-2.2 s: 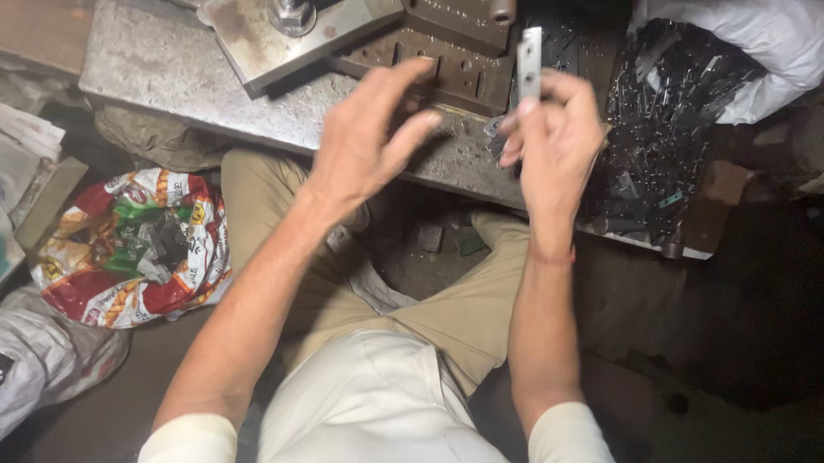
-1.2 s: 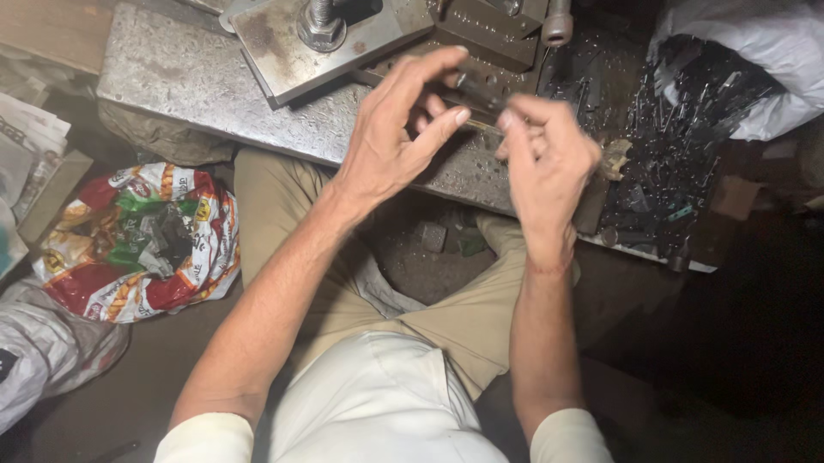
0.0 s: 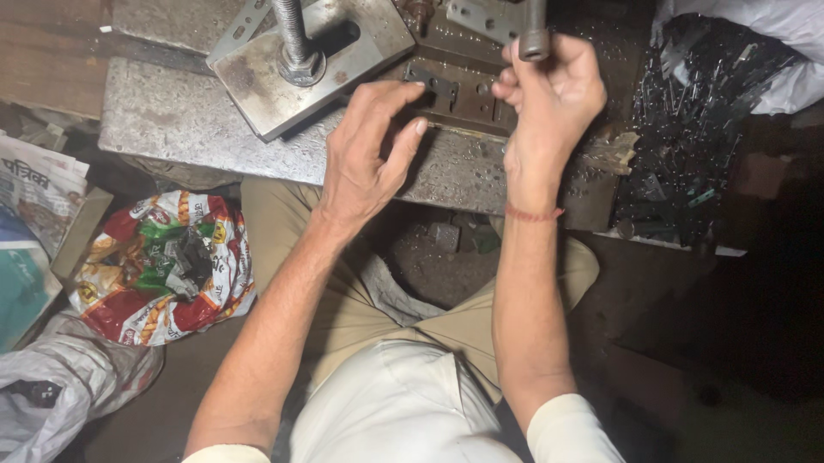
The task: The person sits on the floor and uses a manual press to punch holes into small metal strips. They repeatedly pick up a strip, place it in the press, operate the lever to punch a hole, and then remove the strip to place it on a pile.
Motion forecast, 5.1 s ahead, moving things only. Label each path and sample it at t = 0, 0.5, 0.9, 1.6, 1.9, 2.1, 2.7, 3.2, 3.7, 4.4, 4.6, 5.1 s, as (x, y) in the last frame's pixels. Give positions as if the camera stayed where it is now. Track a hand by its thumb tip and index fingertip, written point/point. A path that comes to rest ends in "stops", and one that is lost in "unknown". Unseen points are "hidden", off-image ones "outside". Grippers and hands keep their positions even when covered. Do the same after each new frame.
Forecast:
small perforated metal strip: (435, 87) (435, 87) (435, 87) (455, 135) (476, 128) (402, 198) hidden hidden hidden hidden hidden hidden
small perforated metal strip: (484, 18) hidden hidden hidden hidden hidden hidden hidden hidden hidden hidden (459, 40)
small perforated metal strip: hidden hidden hidden hidden hidden hidden (631, 109) (463, 228) (552, 97) (614, 20) outside (515, 18)
left hand: (424, 121)/(417, 85) (418, 119)/(410, 80) (411, 112)/(409, 82) (418, 159)/(446, 138) (429, 141)/(452, 124) (373, 207)/(376, 199) (152, 275)/(101, 273) (462, 228)/(459, 183) (450, 146)/(441, 98) (417, 107)/(405, 66) (414, 115)/(402, 80) (407, 117)/(397, 87)
right hand: (520, 42)/(536, 41) (500, 13)/(518, 6) outside/(511, 1) (576, 151)/(591, 147) (590, 138)/(591, 135) (586, 137)/(589, 140) (639, 125)/(642, 129) (471, 247)/(484, 235) (550, 134)/(561, 117) (535, 32)/(538, 12) (582, 7)/outside (536, 61)/(542, 51)

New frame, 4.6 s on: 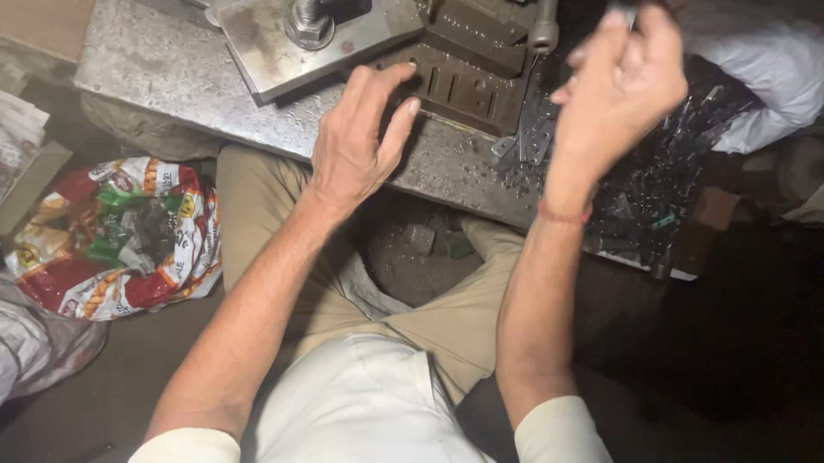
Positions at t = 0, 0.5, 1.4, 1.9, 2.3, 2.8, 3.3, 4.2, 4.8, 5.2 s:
small perforated metal strip: (623, 14) (514, 26) (494, 15) (487, 0) hidden hidden hidden hidden hidden hidden
small perforated metal strip: hidden hidden hidden hidden hidden hidden (523, 163) (480, 242) (542, 116) (556, 14)
left hand: (412, 107)/(405, 71) (406, 108)/(400, 77) (425, 119)/(412, 60) (418, 112)/(406, 57) (417, 117)/(407, 63) (417, 126)/(451, 79) (438, 87)/(455, 72) (120, 282)/(98, 269) (371, 136)/(365, 112) (365, 112)/(358, 90)
right hand: (576, 23)/(582, 8) (531, 68)/(536, 59) (526, 41)/(540, 45) (503, 17)/(521, 18) (485, 2)/(494, 15) (557, 181)/(560, 185) (515, 177)/(537, 164) (476, 253)/(486, 244) (526, 145)/(549, 111) (518, 49)/outside

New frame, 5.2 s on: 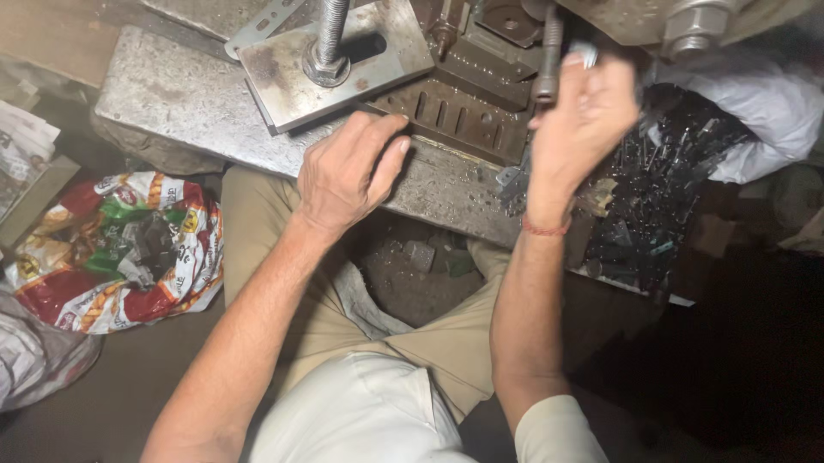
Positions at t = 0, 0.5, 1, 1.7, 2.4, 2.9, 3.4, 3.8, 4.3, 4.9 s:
small perforated metal strip: hidden (450, 127) (450, 127) (450, 127) (450, 127) (449, 126) (477, 198) (457, 259) (153, 250) hidden
small perforated metal strip: (583, 55) (512, 102) (505, 116) (509, 87) (491, 39) hidden hidden hidden hidden hidden
left hand: (402, 141)/(398, 121) (403, 144)/(397, 125) (404, 146)/(397, 124) (433, 151)/(427, 103) (429, 146)/(425, 109) (435, 158)/(431, 118) (458, 208)/(461, 192) (428, 274)/(437, 256) (136, 266)/(135, 256) (230, 268)/(198, 238)
right hand: (545, 85)/(555, 39) (529, 125)/(532, 124) (519, 131)/(513, 115) (536, 111)/(550, 109) (512, 56)/(524, 62) (521, 112)/(538, 117) (565, 208)/(581, 198) (544, 163)/(557, 155) (574, 150)/(585, 143) (544, 139)/(558, 133)

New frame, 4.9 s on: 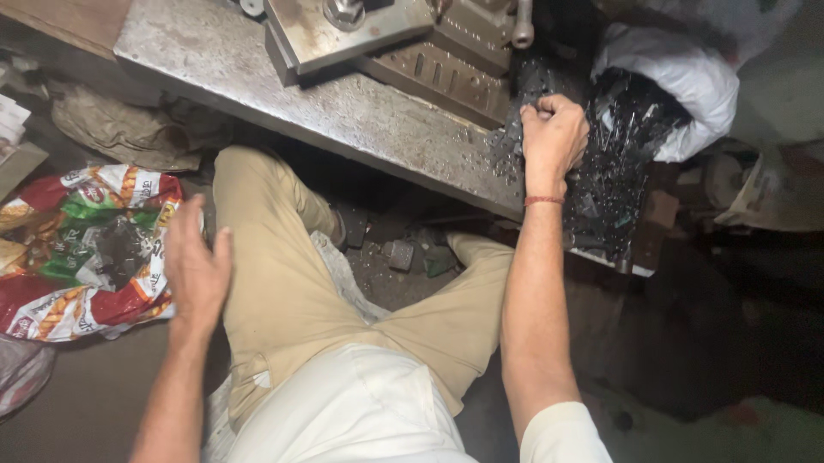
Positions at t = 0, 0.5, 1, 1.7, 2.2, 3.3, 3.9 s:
small perforated metal strip: hidden (559, 104) (502, 131) (567, 24) (515, 54) (500, 24) (493, 6)
left hand: (226, 232)/(197, 198) (420, 180)/(422, 149) (515, 139)/(510, 96) (453, 88)/(452, 42) stops
right hand: (527, 110)/(539, 105) (557, 128)/(562, 129) (519, 149)/(521, 144) (569, 25)/(576, 31) (528, 72)/(529, 70) (522, 45)/(535, 51) (506, 19)/(521, 23)

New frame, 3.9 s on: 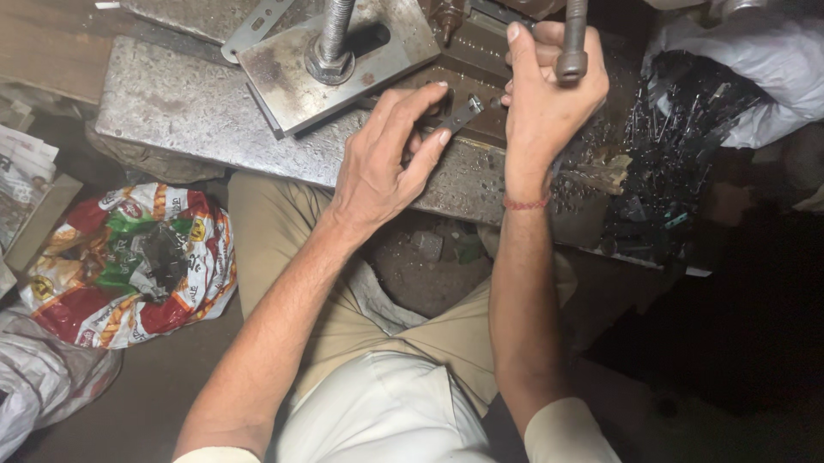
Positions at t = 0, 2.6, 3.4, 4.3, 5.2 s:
small perforated metal strip: hidden hidden (670, 133) (706, 175) hidden
left hand: (444, 138)/(439, 87) (275, 286)/(258, 283) (591, 272)/(601, 247) (671, 169)/(652, 147) (541, 149)/(543, 110)
right hand: (516, 30)/(536, 32) (526, 5)/outside (655, 154)/(675, 150) (692, 189)/(692, 192) (690, 56)/(691, 46)

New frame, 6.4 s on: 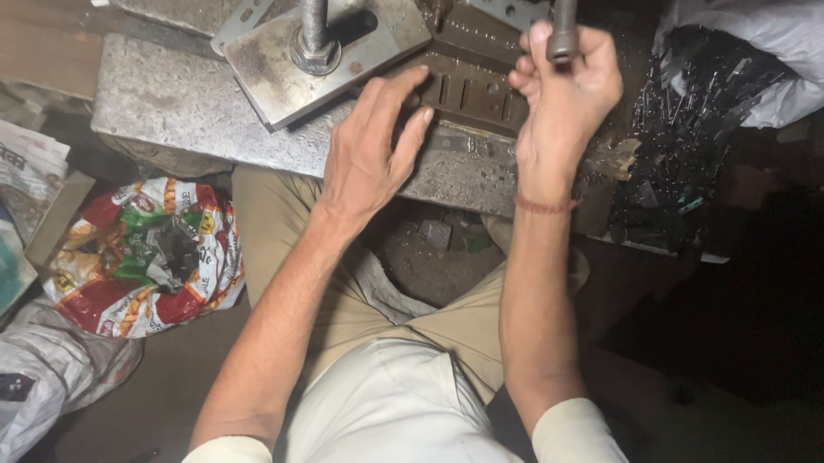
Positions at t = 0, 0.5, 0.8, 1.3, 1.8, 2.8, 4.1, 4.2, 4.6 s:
small perforated metal strip: hidden hidden (445, 141) (466, 147) (366, 219) hidden hidden hidden hidden
small perforated metal strip: (510, 12) hidden hidden hidden hidden hidden (432, 53) stops
small perforated metal strip: hidden hidden hidden hidden (581, 125) (446, 245) (449, 117) (477, 75) (499, 1)
left hand: (429, 115)/(417, 70) (423, 110)/(414, 65) (424, 110)/(420, 78) (430, 164)/(449, 137) (354, 232)/(355, 214) (427, 246)/(432, 223) (438, 128)/(435, 89) (433, 120)/(422, 66) (426, 113)/(418, 66)
right hand: (538, 31)/(556, 35) (519, 9)/(535, 12) outside (573, 164)/(581, 161) (590, 133)/(589, 131) (450, 249)/(452, 231) (482, 123)/(482, 106) (508, 97)/(519, 81) (520, 3)/(534, 11)

